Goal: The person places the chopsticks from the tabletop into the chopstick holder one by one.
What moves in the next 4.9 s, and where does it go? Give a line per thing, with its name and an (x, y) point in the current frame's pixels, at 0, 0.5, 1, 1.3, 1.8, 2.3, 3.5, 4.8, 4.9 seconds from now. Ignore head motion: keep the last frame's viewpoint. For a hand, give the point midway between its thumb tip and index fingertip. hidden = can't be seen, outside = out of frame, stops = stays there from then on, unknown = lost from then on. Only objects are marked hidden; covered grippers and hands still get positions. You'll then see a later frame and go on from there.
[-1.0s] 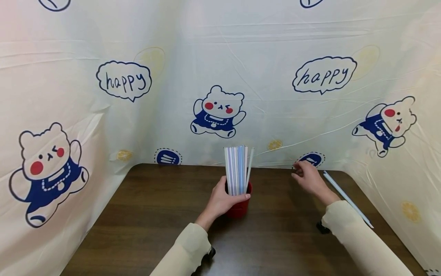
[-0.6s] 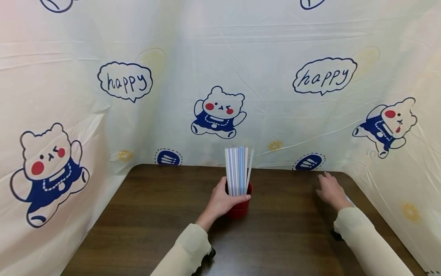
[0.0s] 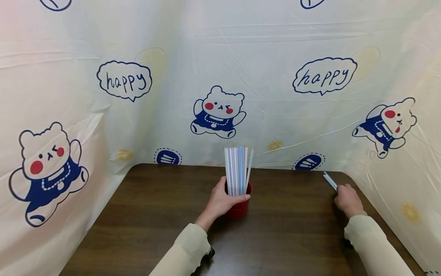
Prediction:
light blue chopstick (straw): (342, 197) (337, 200) (323, 206) (315, 210) (295, 190) (281, 166) (252, 170) stops

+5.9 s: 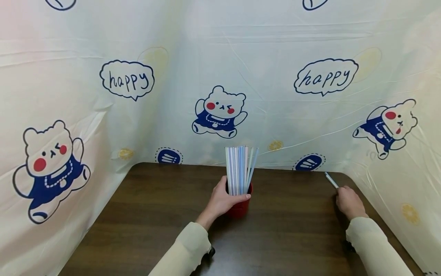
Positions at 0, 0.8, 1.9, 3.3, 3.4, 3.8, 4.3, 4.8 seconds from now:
pale green chopstick (straw): (349, 201) (349, 201) (333, 205) (288, 163) (286, 158) (271, 154) (262, 163) (253, 172)
right hand: (334, 198) (342, 198) (330, 203) (283, 161) (281, 157) (265, 154) (254, 166) (244, 182)

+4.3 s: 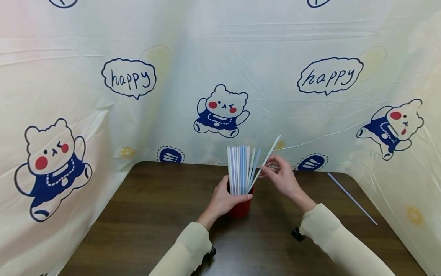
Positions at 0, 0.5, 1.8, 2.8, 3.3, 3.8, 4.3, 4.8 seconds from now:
pale green chopstick (straw): (265, 163) (255, 172) stops
periwinkle blue chopstick (straw): (352, 199) (352, 199) (352, 199) (348, 198) (337, 200) (325, 202) (312, 204) (291, 182)
right hand: (256, 166) (246, 181) (306, 180) (340, 196) unknown

